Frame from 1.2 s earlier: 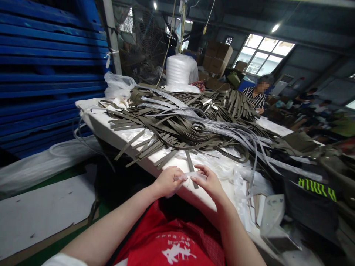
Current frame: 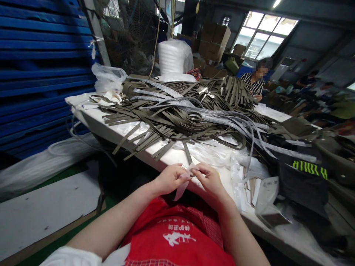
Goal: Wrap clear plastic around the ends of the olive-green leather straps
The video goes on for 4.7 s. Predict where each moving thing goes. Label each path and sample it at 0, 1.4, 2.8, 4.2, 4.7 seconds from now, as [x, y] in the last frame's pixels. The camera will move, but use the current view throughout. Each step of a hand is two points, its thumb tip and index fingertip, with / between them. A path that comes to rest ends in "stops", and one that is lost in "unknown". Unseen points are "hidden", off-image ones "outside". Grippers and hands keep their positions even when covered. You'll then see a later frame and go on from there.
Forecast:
clear plastic sleeve: [184, 183] [182, 180] [165, 177] [178, 188] [176, 187]
pair of olive-green leather straps: hidden hidden [191, 129] [209, 138] [212, 148]
left hand: [190, 177]/[184, 187] [192, 178]/[181, 187] [167, 181]/[168, 190] [182, 185]/[182, 193] [182, 189]/[177, 202]
right hand: [193, 171]/[191, 175] [190, 173]/[191, 172] [198, 125]/[198, 125] [198, 138]/[196, 142] [195, 144]/[196, 150]

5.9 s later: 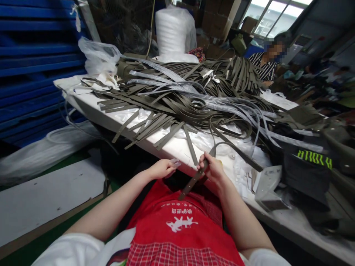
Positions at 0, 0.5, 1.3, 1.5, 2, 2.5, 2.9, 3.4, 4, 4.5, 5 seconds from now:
clear plastic sleeve: [175, 163] [184, 169] [190, 177] [186, 180] [176, 174] [175, 175] [180, 181] [182, 181] [184, 179] [176, 170] [174, 172]
pair of olive-green leather straps: [214, 151] [210, 162] [218, 149] [231, 148] [235, 154] [233, 155] [231, 146] [224, 140] [221, 138] [225, 141] [239, 139]
left hand: [177, 168]/[171, 175] [186, 175]/[182, 182] [198, 183]/[194, 194] [195, 181]/[189, 193] [179, 175]/[175, 185] [179, 179]/[175, 189] [186, 183]/[183, 193] [190, 180]/[183, 192] [194, 172]/[187, 182] [186, 164]/[182, 167] [185, 168]/[180, 170]
right hand: [204, 152]/[202, 162] [203, 182]/[203, 185] [199, 159]/[194, 160] [217, 147]/[207, 152] [242, 147]/[230, 150] [240, 147]/[228, 151] [223, 145]/[218, 148] [207, 142]/[202, 150] [197, 144]/[200, 146] [220, 136]/[208, 151] [256, 126]/[232, 137]

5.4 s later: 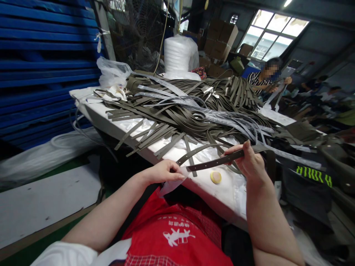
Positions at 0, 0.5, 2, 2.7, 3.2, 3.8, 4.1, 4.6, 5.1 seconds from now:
clear plastic sleeve: [174, 182] [180, 185] [176, 179] [187, 170] [194, 173] [200, 173] [198, 178] [189, 188] [197, 178]
pair of olive-green leather straps: [236, 154] [225, 151] [212, 152] [218, 165] [221, 167] [223, 167] [221, 166] [219, 167] [215, 165]
left hand: [185, 180]/[180, 182] [194, 172]/[187, 182] [187, 158]/[186, 168] [192, 162]/[187, 171] [196, 166]/[194, 177] [198, 172]/[196, 179] [199, 172]/[193, 183] [201, 174]/[194, 182] [202, 169]/[199, 177]
right hand: [246, 142]/[226, 153] [215, 148]/[204, 161] [190, 167]/[192, 173] [196, 171]/[198, 176] [200, 168]/[200, 175] [213, 161]/[207, 169] [209, 164]/[206, 168] [225, 152]/[215, 159] [220, 150]/[217, 156]

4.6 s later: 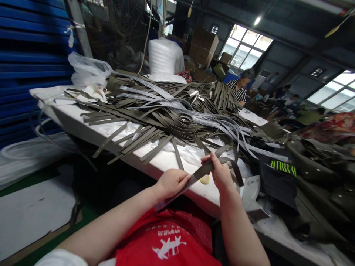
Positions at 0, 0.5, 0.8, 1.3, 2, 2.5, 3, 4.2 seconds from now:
clear plastic sleeve: [179, 192] [186, 181] [183, 183] [189, 176] [187, 171] [186, 172] [180, 176] [174, 181]
pair of olive-green leather straps: [206, 168] [203, 166] [201, 164] [202, 165] [198, 162] [198, 164] [190, 163] [188, 160]
left hand: [190, 176]/[183, 185] [191, 171]/[188, 180] [190, 170]/[189, 179] [187, 170]/[185, 176] [186, 166]/[185, 174] [183, 168]/[183, 176] [178, 169]/[180, 175] [178, 164]/[177, 173]
right hand: [211, 152]/[203, 160] [206, 151]/[204, 157] [203, 152]/[202, 157] [199, 159]/[203, 169] [196, 158]/[193, 154] [195, 157]/[189, 156] [190, 155]/[178, 154] [186, 159]/[179, 156]

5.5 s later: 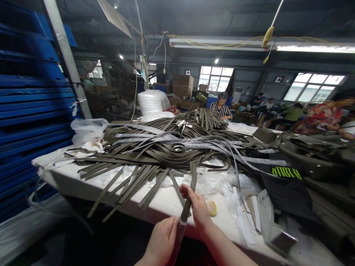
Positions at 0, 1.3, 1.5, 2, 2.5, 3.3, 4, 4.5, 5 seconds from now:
clear plastic sleeve: [178, 240] [179, 217] [182, 212] [178, 225] [170, 230] [178, 216] [169, 221] [170, 221] [176, 208]
pair of olive-green leather straps: [186, 211] [196, 176] [197, 175] [188, 200] [182, 201] [184, 197] [176, 202] [178, 204] [176, 208]
left hand: [176, 217]/[179, 231] [195, 145]/[194, 159] [199, 139]/[197, 154] [200, 171]/[198, 173] [201, 157]/[202, 160] [202, 149]/[203, 160] [197, 140]/[198, 149] [206, 128]/[203, 142] [210, 109]/[209, 125]
right hand: [187, 191]/[179, 189] [218, 113]/[202, 115] [220, 112]/[201, 116] [222, 114]/[202, 119] [220, 107]/[204, 112] [209, 117]/[193, 121] [216, 90]/[202, 99] [227, 72]/[220, 65] [226, 69]/[217, 72]

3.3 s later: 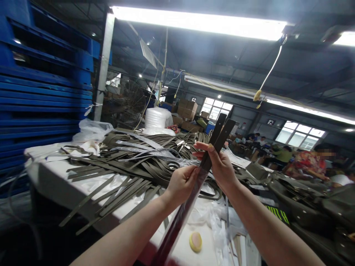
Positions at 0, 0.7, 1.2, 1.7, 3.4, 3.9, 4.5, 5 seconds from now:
clear plastic sleeve: [180, 214] [173, 217] [177, 213] [182, 206] [210, 168] [214, 182] [190, 166] [190, 166]
pair of olive-green leather straps: [187, 199] [181, 202] [182, 204] [182, 206] [210, 168] [214, 182] [190, 166] [190, 166]
left hand: [200, 170]/[199, 181] [197, 161]/[196, 170] [206, 153]/[202, 164] [211, 140]/[208, 152] [167, 251]/[173, 234] [96, 179]/[97, 177] [159, 214]/[164, 202] [155, 254]/[159, 249]
right hand: [210, 146]/[197, 145] [217, 129]/[206, 131] [225, 120]/[221, 112] [225, 120]/[219, 116] [272, 124]/[260, 123] unknown

